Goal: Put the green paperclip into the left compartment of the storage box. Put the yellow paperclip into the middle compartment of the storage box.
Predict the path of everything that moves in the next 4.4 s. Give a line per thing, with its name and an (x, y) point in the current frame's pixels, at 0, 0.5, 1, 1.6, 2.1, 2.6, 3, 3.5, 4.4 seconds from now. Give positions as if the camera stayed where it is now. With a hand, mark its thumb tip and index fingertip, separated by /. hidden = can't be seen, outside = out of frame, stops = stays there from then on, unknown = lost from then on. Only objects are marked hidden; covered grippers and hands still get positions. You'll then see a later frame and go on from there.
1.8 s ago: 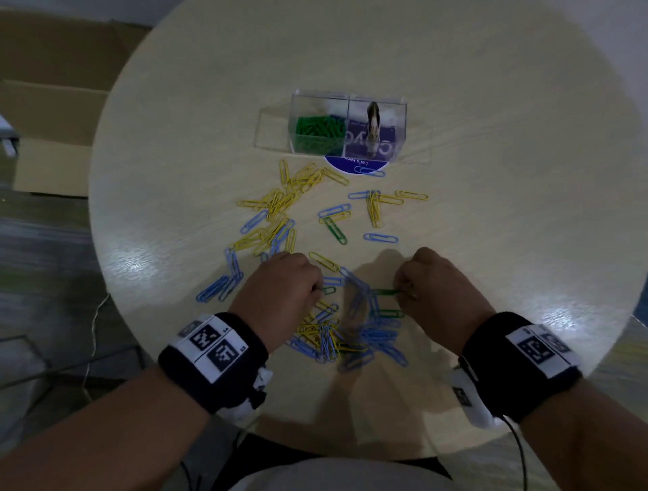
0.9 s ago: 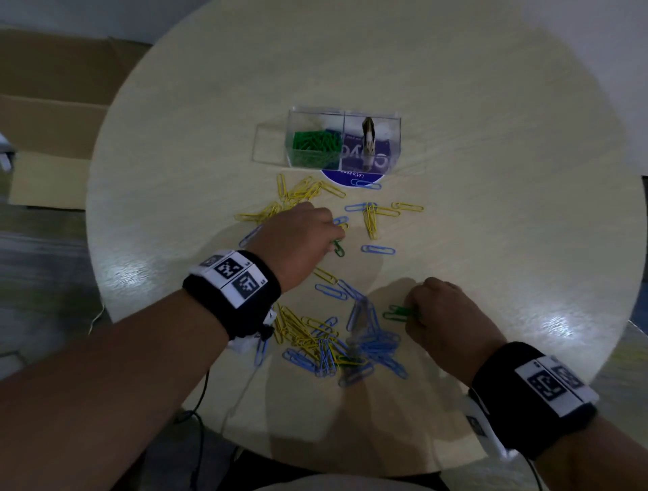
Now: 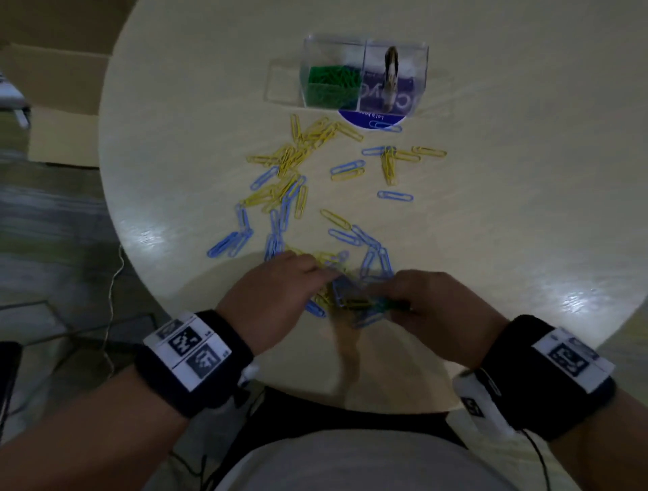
green paperclip: (397, 304) (403, 318) (415, 304) (369, 265) (382, 243) (393, 55) hidden hidden hidden
green paperclip: (397, 306) (403, 320) (413, 306) (369, 267) (383, 245) (393, 59) hidden hidden hidden
green paperclip: (359, 303) (359, 307) (381, 261) (373, 262) (380, 242) (392, 59) hidden hidden hidden
left hand: (305, 293)/(337, 272) (300, 308)/(331, 294) (305, 301)/(338, 281) (296, 308)/(324, 296) (287, 286)/(317, 264) (302, 70)/(302, 57) (305, 23)/(309, 20) (268, 244)/(266, 208) (278, 166)/(281, 151)
right hand: (395, 319)/(359, 291) (398, 326)/(368, 292) (420, 316)/(402, 274) (375, 273)/(376, 269) (379, 253)/(385, 248) (387, 66)/(408, 84) (352, 35)/(363, 47) (356, 289)/(374, 226) (339, 163)/(323, 154)

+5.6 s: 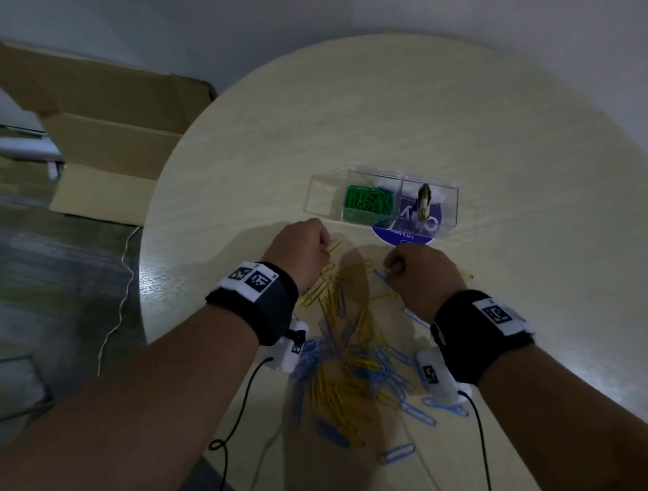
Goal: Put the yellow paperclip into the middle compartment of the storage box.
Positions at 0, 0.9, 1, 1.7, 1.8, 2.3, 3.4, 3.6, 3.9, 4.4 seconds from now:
bunch of yellow paperclips: hidden (351, 272) (355, 270) (477, 154) (467, 145) (407, 208) (407, 205) (407, 211) stops
left hand: (323, 251)/(328, 248) (302, 311)/(305, 297) (322, 295)/(314, 288) (412, 184)/(418, 188) (405, 175)/(408, 178) (345, 202)/(351, 198) (313, 301)/(310, 306) (294, 312)/(298, 310) (302, 385)/(311, 348) (281, 287)/(277, 284)
right hand: (397, 270)/(387, 269) (370, 287)/(367, 289) (371, 280)/(364, 283) (476, 154)/(479, 146) (466, 142)/(469, 136) (446, 197)/(448, 182) (414, 210)/(418, 220) (427, 210)/(425, 212) (362, 392)/(362, 333) (354, 287)/(354, 272)

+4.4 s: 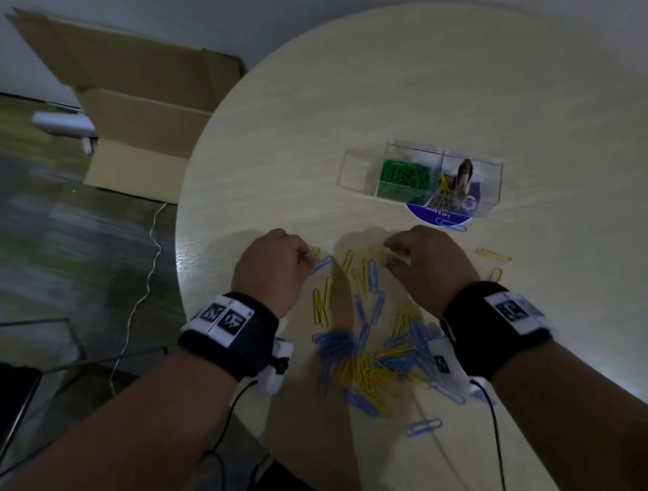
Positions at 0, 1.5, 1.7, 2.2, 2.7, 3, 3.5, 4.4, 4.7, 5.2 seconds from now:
clear plastic storage box: (440, 179) (440, 179) (440, 179) (440, 179) (436, 181) (424, 208) (422, 216) stops
left hand: (313, 258)/(308, 256) (288, 314)/(290, 310) (319, 298)/(313, 303) (466, 159)/(456, 164) (393, 188)/(397, 184) (381, 229)/(380, 219) (361, 345)/(351, 293) (394, 285)/(424, 257) (348, 285)/(371, 265) (336, 285)/(341, 277)
right hand: (387, 262)/(387, 248) (369, 282)/(369, 274) (390, 276)/(393, 274) (508, 198)/(512, 198) (490, 195)/(491, 188) (475, 246)/(473, 224) (440, 356)/(447, 305) (471, 295)/(456, 280) (466, 304)/(449, 287) (470, 308)/(465, 288)

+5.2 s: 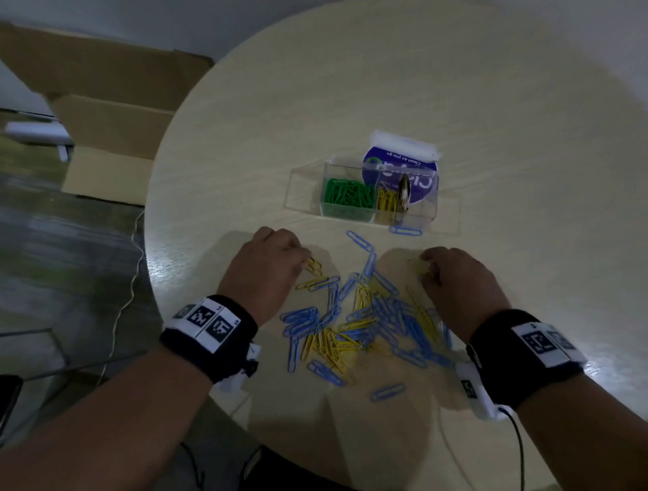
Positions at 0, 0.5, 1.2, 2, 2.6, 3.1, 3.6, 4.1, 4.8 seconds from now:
yellow paperclip: hidden hidden hidden (292, 267) (286, 247) (289, 241) hidden hidden (324, 285)
left hand: (300, 265)/(306, 257) (293, 282)/(288, 279) (372, 157)/(373, 170) (314, 348)/(321, 302) (333, 357)/(340, 344) (289, 252)/(285, 246) (335, 298)/(343, 291) (334, 312)/(340, 299) (317, 294)/(320, 285)
right hand: (427, 278)/(424, 261) (431, 280)/(423, 270) (428, 192)/(429, 189) (351, 396)/(353, 335) (427, 294)/(429, 282) (398, 265)/(400, 269) (446, 271)/(439, 265) (430, 301)/(426, 293) (418, 297)/(394, 269)

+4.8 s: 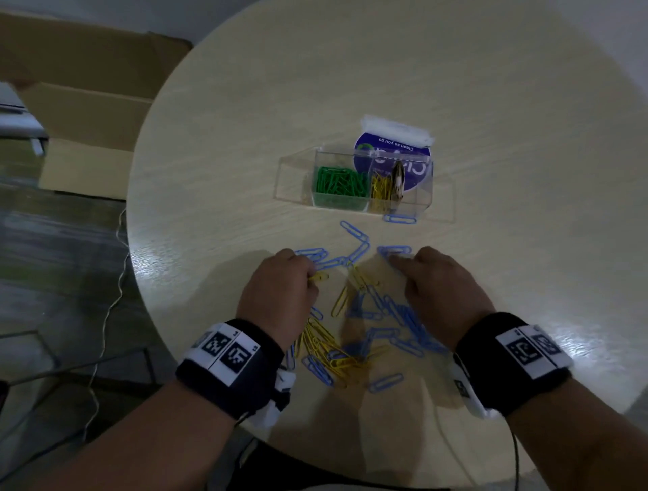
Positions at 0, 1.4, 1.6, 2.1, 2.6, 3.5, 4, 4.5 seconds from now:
yellow paperclip: (318, 277) (377, 168) (392, 162) hidden hidden hidden hidden hidden
small bunch of yellow paperclips: hidden (438, 223) (435, 198) (404, 178) hidden hidden hidden hidden
left hand: (312, 287)/(313, 277) (379, 184)/(368, 189) (397, 164)/(377, 185) (334, 203)/(343, 200) (302, 314)/(311, 295) (268, 336)/(272, 310) (279, 317)/(281, 314) (275, 328)/(269, 328)
right hand: (414, 286)/(390, 259) (437, 235)/(437, 222) (434, 211)/(436, 201) (412, 179)/(407, 178) (372, 338)/(372, 303) (381, 337)/(388, 335) (365, 323)/(363, 313) (342, 310)/(348, 305)

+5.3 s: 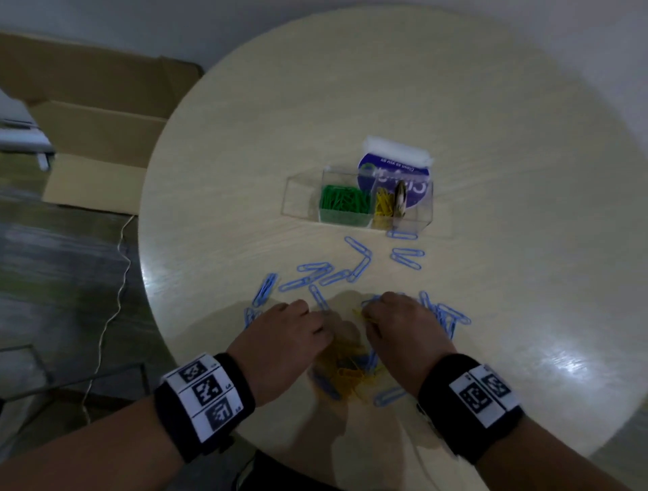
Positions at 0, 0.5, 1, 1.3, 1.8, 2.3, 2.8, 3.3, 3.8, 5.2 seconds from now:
yellow paperclip: hidden hidden hidden hidden (345, 346) (345, 346) (346, 339) (334, 335) (318, 334) hidden
small bunch of yellow paperclips: hidden hidden hidden hidden hidden (388, 336) (389, 342) (378, 340) (384, 334) (355, 299)
left hand: (314, 349)/(321, 343) (331, 278)/(333, 281) (383, 180)/(387, 189) (348, 198)/(357, 192) (319, 399)/(347, 365) (316, 395)/(329, 379) (318, 318)/(331, 307) (316, 317)/(318, 307) (309, 322)/(312, 306) (302, 355)/(307, 348)
right hand: (374, 340)/(375, 336) (400, 301)/(398, 297) (431, 216)/(435, 211) (403, 196)/(401, 196) (379, 435)/(377, 375) (421, 362)/(409, 336) (417, 342)/(405, 329) (407, 346)/(407, 345) (399, 320)/(395, 319) (341, 307)/(356, 294)

